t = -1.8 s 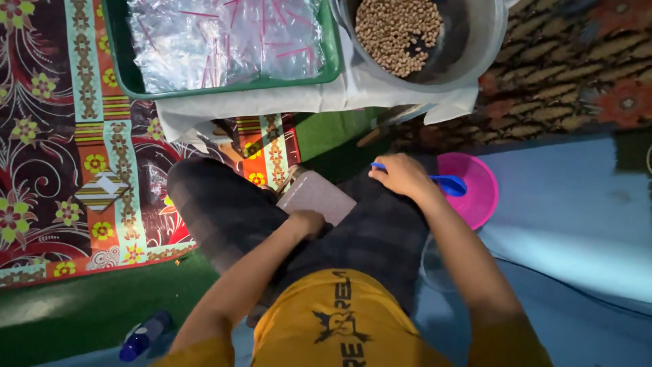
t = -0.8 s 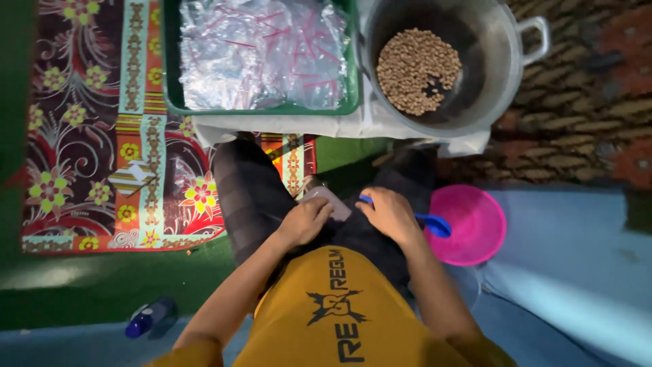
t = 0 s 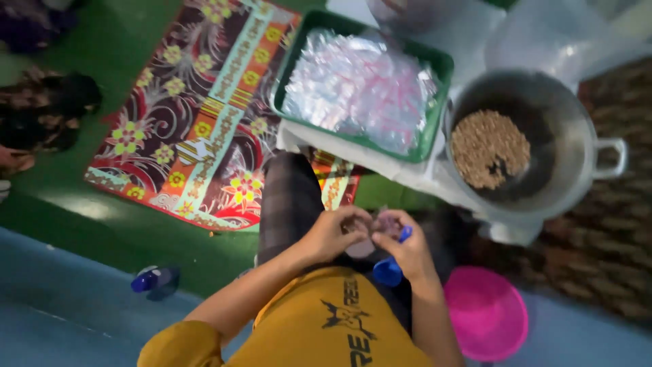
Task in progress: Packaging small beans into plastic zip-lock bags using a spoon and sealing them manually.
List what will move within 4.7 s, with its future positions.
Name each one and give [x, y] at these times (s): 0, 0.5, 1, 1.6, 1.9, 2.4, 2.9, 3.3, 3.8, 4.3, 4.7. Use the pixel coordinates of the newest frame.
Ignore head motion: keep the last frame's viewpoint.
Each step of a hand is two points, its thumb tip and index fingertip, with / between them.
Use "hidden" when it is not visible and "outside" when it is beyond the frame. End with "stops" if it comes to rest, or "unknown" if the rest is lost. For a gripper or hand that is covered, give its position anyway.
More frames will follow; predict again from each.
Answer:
blue plastic ladle spoon: [393, 255] [417, 255] [410, 259] [400, 271] [409, 264] [404, 271] [398, 269] [399, 269] [402, 242] [415, 263] [400, 247]
small clear zip-lock bag: [375, 228] [369, 243] [374, 228] [378, 235] [371, 232] [376, 225] [379, 227] [385, 229] [377, 230] [375, 240] [374, 220]
left hand: [364, 238]/[368, 221] [368, 246]/[370, 229] [362, 242]/[360, 241] [375, 251]/[371, 249] [342, 243]/[356, 229] [381, 253]/[376, 241] [378, 248]/[374, 241] [376, 242]/[374, 239] [365, 242]/[368, 240] [360, 250]/[362, 243] [368, 233]/[374, 217]
right hand: [369, 238]/[377, 218] [378, 243]/[379, 236] [381, 239]/[391, 239] [382, 242]/[380, 240] [387, 233]/[388, 233] [396, 237]/[392, 235] [387, 238]/[385, 237] [382, 234]/[382, 234] [380, 240]/[384, 241] [381, 246]/[387, 249] [377, 245]/[381, 242]

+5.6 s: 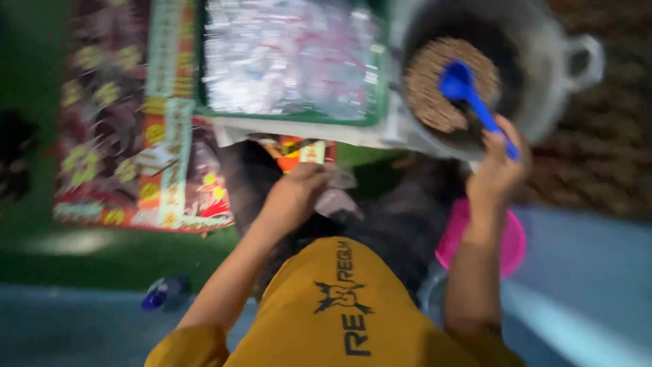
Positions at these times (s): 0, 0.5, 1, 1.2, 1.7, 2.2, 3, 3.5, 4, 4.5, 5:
small clear zip-lock bag: [339, 178] [339, 185] [340, 189] [341, 190] [342, 194] [339, 194] [346, 196] [342, 195] [342, 195] [342, 195] [341, 172]
left hand: [323, 190]/[328, 178] [329, 194]/[333, 187] [329, 197]/[333, 189] [330, 198]/[333, 193] [330, 201]/[333, 196] [328, 200]/[330, 195] [333, 199]/[336, 192] [332, 199]/[334, 193] [333, 199]/[334, 194] [332, 199]/[333, 193] [328, 181]/[330, 175]
right hand: [495, 133]/[495, 120] [492, 140]/[490, 123] [488, 139]/[487, 124] [488, 139]/[486, 124] [485, 138]/[483, 123] [481, 139]/[483, 123] [489, 135]/[486, 123] [509, 138]/[505, 126] [510, 139]/[507, 127] stops

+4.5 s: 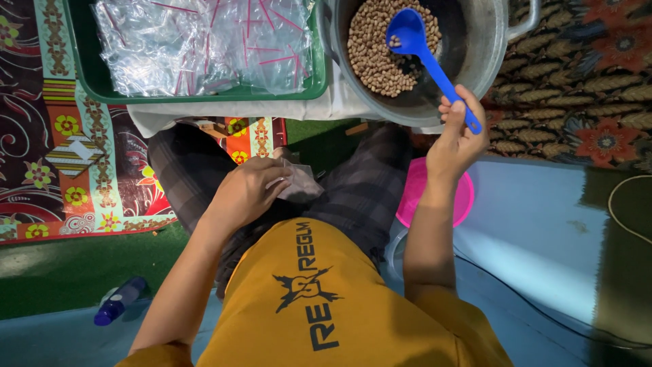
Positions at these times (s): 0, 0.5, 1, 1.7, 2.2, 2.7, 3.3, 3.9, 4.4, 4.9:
blue plastic ladle spoon: [430, 64] [427, 64] [390, 107] [310, 138] [376, 180] [368, 187] [348, 178] [340, 176] [355, 174] [366, 180]
small clear zip-lock bag: [296, 178] [292, 154] [277, 134] [266, 120] [306, 160] [308, 173] [307, 171] [306, 180] [248, 63] hidden
left hand: [287, 184]/[287, 177] [278, 165]/[279, 159] [264, 143]/[254, 125] [267, 126]/[242, 111] [295, 174]/[290, 163] [306, 182]/[306, 173] [302, 180]/[300, 160] [297, 182]/[299, 180] [248, 72]/[251, 69] outside
right hand: [460, 102]/[458, 88] [461, 104]/[458, 89] [457, 148]/[449, 131] [352, 194]/[348, 177] [328, 178]/[335, 158] [320, 180]/[317, 167] [318, 175]/[316, 170] [315, 180]/[316, 177] [324, 169]/[327, 165] [340, 177]/[342, 174]

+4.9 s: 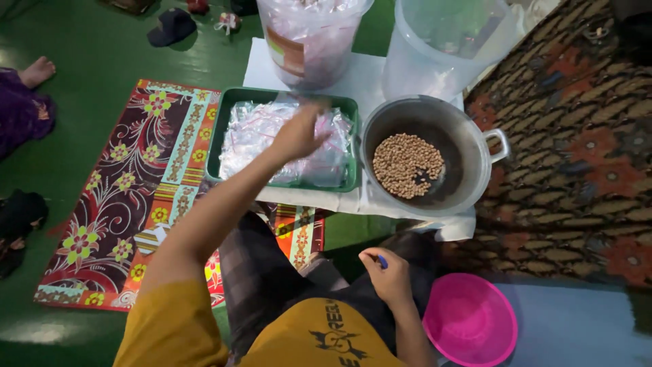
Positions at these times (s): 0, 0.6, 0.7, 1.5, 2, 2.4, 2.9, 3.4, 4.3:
blue plastic ladle spoon: [384, 264] [377, 266] [378, 266] [366, 261] [384, 282] [388, 280] [384, 261] [437, 192] [442, 185]
small clear zip-lock bag: hidden hidden [307, 156] [335, 240] [342, 262] [343, 265] [330, 261] [328, 270] [330, 265]
left hand: [325, 134]/[324, 104] [303, 159]/[309, 156] [305, 158]/[308, 153] [330, 260]/[329, 257] [336, 260]/[335, 256] [338, 275]/[341, 261] [329, 269]/[326, 267] [329, 270]/[318, 270] [324, 269]/[316, 272]
right hand: [363, 258]/[365, 256] [356, 263]/[357, 260] [357, 263]/[358, 260] [339, 259]/[343, 255] [348, 263]/[353, 265] [351, 270]/[358, 272] [430, 246]/[404, 249] [444, 208]/[443, 198] [462, 210]/[459, 200]

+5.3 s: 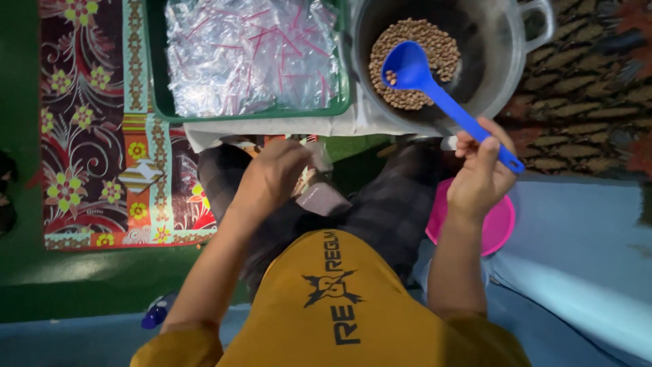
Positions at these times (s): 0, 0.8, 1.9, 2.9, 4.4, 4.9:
blue plastic ladle spoon: [444, 101] [346, 148] [400, 204] [367, 194] [376, 187] [375, 191]
small clear zip-lock bag: [318, 156] [314, 133] [326, 170] [333, 192] hidden hidden
left hand: [309, 162]/[312, 156] [308, 132]/[290, 123] [321, 178]/[321, 172] [331, 193]/[329, 190] [281, 83]/[280, 78] [268, 79]/[270, 66]
right hand: [493, 141]/[484, 122] [379, 202]/[373, 181] [389, 189]/[390, 174] [340, 190]/[341, 190] [353, 191]/[354, 186] [351, 195]/[350, 185]

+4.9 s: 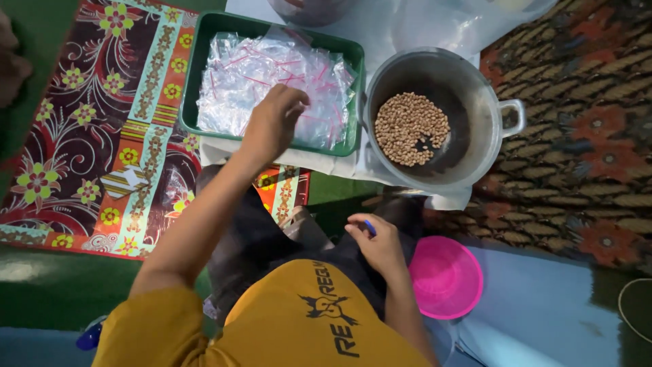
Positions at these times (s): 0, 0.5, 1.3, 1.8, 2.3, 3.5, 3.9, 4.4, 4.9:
blue plastic ladle spoon: [372, 229] [366, 227] [364, 228] [364, 227] [365, 229] [349, 239] [346, 236] [347, 230] [363, 236]
small clear zip-lock bag: [305, 107] [332, 218] [334, 229] [330, 222] [332, 222] hidden hidden [316, 234] [325, 231]
left hand: [301, 114]/[307, 104] [324, 221]/[329, 215] [321, 228]/[320, 226] [280, 196]/[285, 188] [117, 131]/[99, 113] [228, 202]/[231, 192] [182, 191]/[179, 184] [311, 241]/[308, 233] [319, 233]/[317, 231]
right hand: [349, 230]/[349, 220] [337, 227]/[337, 221] [338, 224]/[340, 222] [338, 224]/[341, 223] [343, 226]/[345, 220] [328, 239]/[327, 235] [327, 240]/[326, 233] [323, 227]/[323, 225] [326, 224]/[330, 220]

